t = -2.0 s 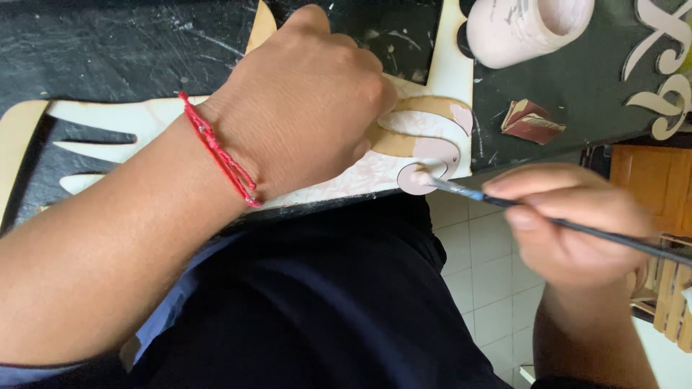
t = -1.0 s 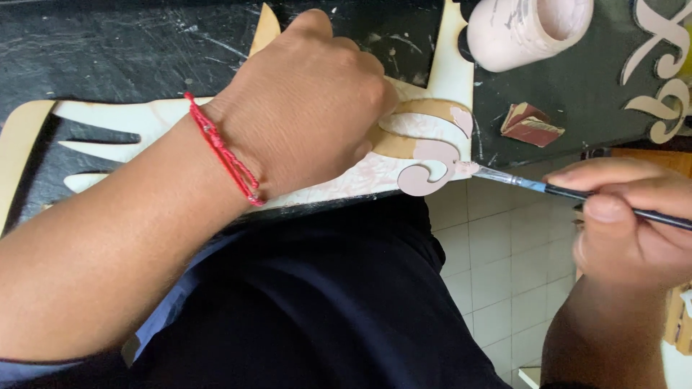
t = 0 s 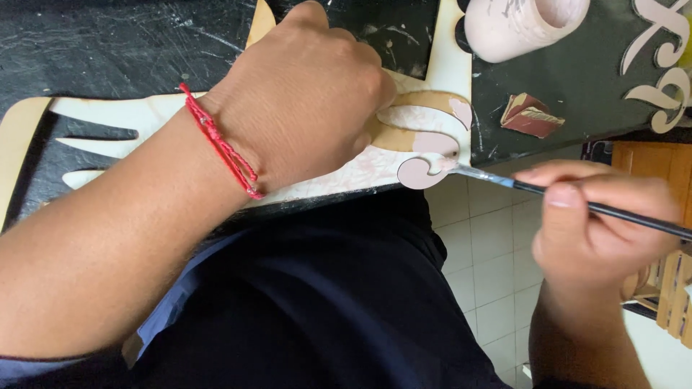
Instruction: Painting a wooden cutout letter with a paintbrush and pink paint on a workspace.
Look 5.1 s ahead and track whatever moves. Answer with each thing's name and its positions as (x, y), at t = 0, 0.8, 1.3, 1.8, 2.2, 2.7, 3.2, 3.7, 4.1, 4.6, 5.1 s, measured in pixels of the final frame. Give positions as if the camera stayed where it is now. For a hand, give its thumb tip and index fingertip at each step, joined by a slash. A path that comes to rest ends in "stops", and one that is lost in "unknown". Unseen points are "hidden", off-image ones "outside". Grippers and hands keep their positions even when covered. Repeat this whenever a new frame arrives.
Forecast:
black-handled paintbrush: (578, 203) (537, 241) (548, 235) (556, 224) (564, 215) (550, 210) (553, 183) (552, 152) (535, 170) (580, 160) (548, 120)
left hand: (364, 121)/(344, 116) (361, 122)/(344, 117) (360, 117)/(344, 116) (358, 120)/(345, 115) (358, 120)/(343, 117) (360, 120)/(341, 118) (363, 118)/(340, 116) (362, 128)/(347, 115) (344, 111)/(344, 119) stops
right hand: (557, 180)/(547, 189) (498, 208)/(510, 234) (519, 208)/(538, 221) (529, 200)/(544, 214) (549, 187)/(545, 213) (514, 183)/(527, 217) (505, 153)/(505, 184) (530, 144)/(535, 138) (487, 156)/(500, 153) (581, 139)/(564, 157) (460, 117)/(474, 117)

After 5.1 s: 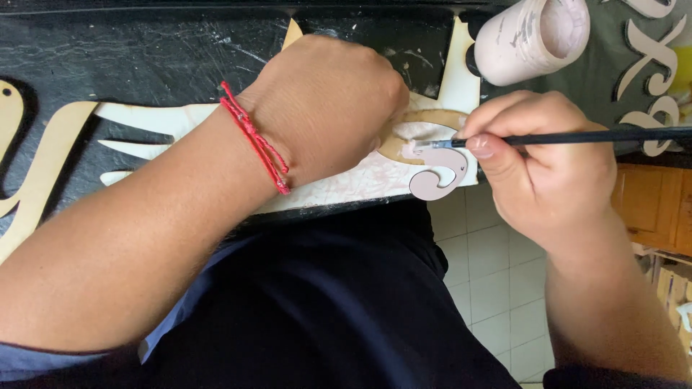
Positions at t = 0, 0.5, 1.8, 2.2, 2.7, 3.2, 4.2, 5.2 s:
black-handled paintbrush: (557, 138) (566, 156) (537, 178) (538, 176) (561, 183) (562, 179) (579, 178) (606, 134)
left hand: (363, 124)/(358, 125) (362, 126)/(359, 122) (357, 114)/(360, 121) (348, 110)/(349, 125) (346, 107)/(351, 125) (337, 107)/(345, 127) (339, 108)/(346, 124) (358, 110)/(341, 117)
right hand: (477, 133)/(489, 134) (517, 141)/(525, 152) (453, 162)/(475, 162) (479, 164)/(495, 161) (502, 168)/(516, 168) (507, 155)/(513, 170) (519, 146)/(522, 163) (672, 111)/(620, 123)

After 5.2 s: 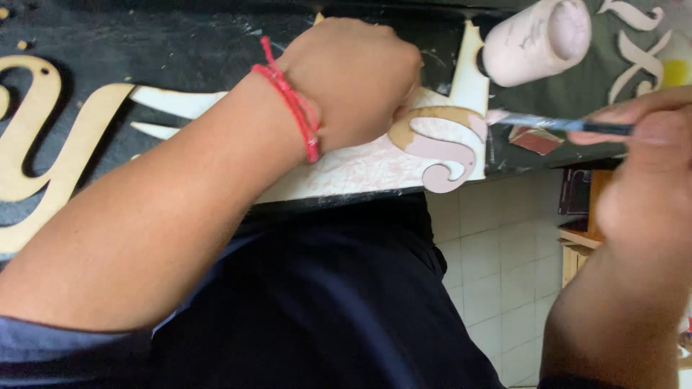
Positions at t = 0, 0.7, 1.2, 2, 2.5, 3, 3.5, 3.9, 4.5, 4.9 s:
black-handled paintbrush: (611, 129) (631, 127) (639, 120) (609, 139) (632, 206) (592, 223) (585, 233) (594, 226) (628, 148) (618, 136)
curly wooden letter partly painted pink: (439, 147) (439, 145) (438, 145) (441, 143) (448, 140) (436, 141) (423, 158) (453, 132) (434, 127) (434, 127)
left hand: (379, 104)/(363, 111) (381, 109)/(369, 128) (378, 107)/(367, 129) (366, 103)/(369, 122) (405, 126)/(416, 113) (455, 107)/(443, 109) (468, 132)/(467, 131) (472, 170)/(470, 179) (387, 165)/(423, 84) (371, 151)/(373, 137)
right hand: (671, 107)/(623, 120) (588, 102)/(594, 121) (614, 95)/(616, 105) (627, 132)/(615, 131) (680, 234)/(656, 211) (622, 244)/(611, 226) (618, 260)/(602, 236) (620, 242)/(610, 227) (621, 133)/(613, 132) (606, 119)/(605, 126)

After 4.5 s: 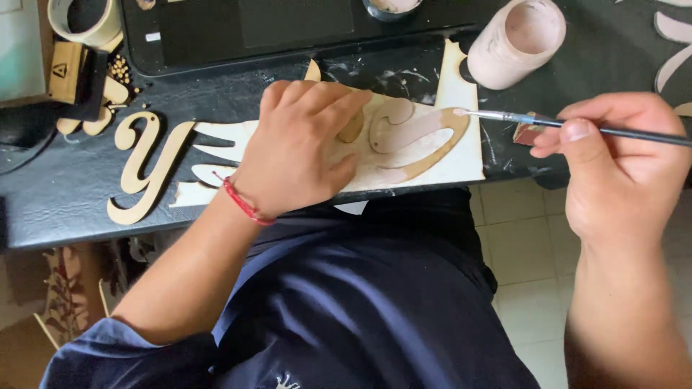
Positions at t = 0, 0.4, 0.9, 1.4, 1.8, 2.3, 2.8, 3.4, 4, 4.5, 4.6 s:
black-handled paintbrush: (589, 128) (560, 116) (579, 93) (580, 103) (569, 90) (557, 100) (558, 106) (525, 108) (532, 105) (553, 104) (549, 94)
left hand: (350, 163)/(368, 96) (333, 151)/(337, 141) (391, 155)/(383, 130) (445, 127)/(421, 91) (428, 138)/(428, 80) (342, 106)/(390, 87) (373, 157)/(397, 99) (376, 149)/(392, 104) (376, 148)/(391, 107) stops
right hand: (570, 113)/(575, 115) (537, 101)/(551, 109) (550, 76)/(549, 95) (542, 86)/(547, 103) (523, 78)/(528, 99) (548, 73)/(559, 85) (506, 84)/(517, 95) (467, 93)/(483, 102) (495, 87)/(506, 96) (512, 86)/(518, 97) (520, 72)/(532, 89)

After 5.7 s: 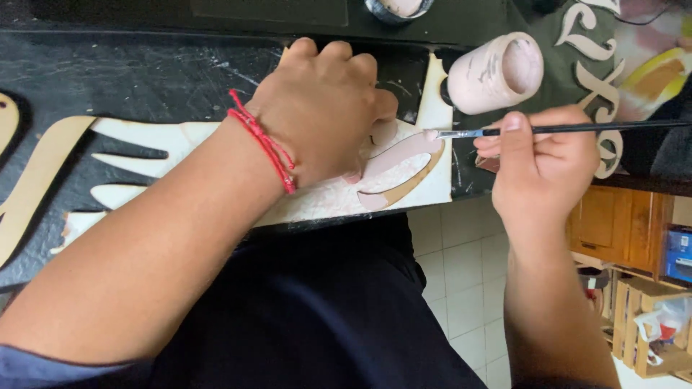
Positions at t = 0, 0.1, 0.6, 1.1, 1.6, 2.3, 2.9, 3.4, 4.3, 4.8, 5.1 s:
black-handled paintbrush: (557, 129) (566, 140) (557, 163) (551, 178) (467, 231) (494, 234) (533, 216) (542, 203) (557, 200) (554, 212) (531, 222)
right hand: (515, 108)/(511, 128) (528, 118)/(521, 137) (533, 139)/(534, 154) (542, 160)/(538, 174) (457, 215)/(460, 220) (480, 228)/(490, 225) (515, 206)/(526, 194) (518, 192)/(525, 183) (522, 182)/(517, 181) (513, 192)/(516, 185) (487, 201)/(483, 203)

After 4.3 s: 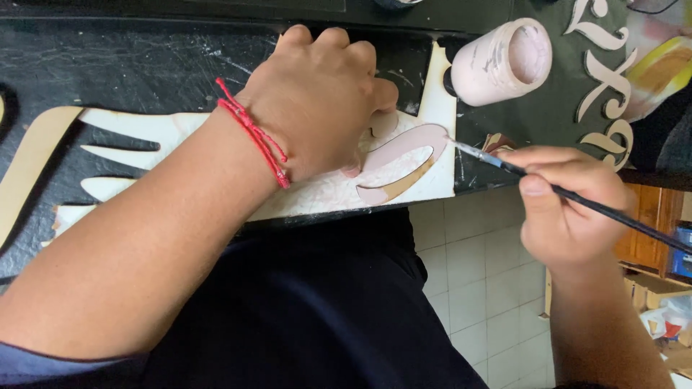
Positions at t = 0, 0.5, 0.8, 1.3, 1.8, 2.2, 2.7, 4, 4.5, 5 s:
black-handled paintbrush: (564, 193) (561, 206) (536, 216) (560, 172) (644, 164) outside (627, 38) (493, 281) (491, 283) (495, 288)
left hand: (356, 164)/(369, 121) (359, 167)/(370, 120) (358, 165)/(369, 118) (357, 167)/(370, 119) (360, 152)/(371, 114) (360, 162)/(387, 113) (361, 170)/(391, 109) (364, 167)/(380, 121) (362, 167)/(378, 119) (362, 168)/(373, 125)
right hand: (527, 174)/(522, 173) (518, 184)/(521, 177) (490, 194)/(486, 196) (515, 152)/(519, 159) (685, 165)/(615, 160) (635, 11)/(663, 30) (574, 23)/(599, 38) (465, 251)/(470, 257) (466, 249)/(468, 258) (468, 251)/(459, 242)

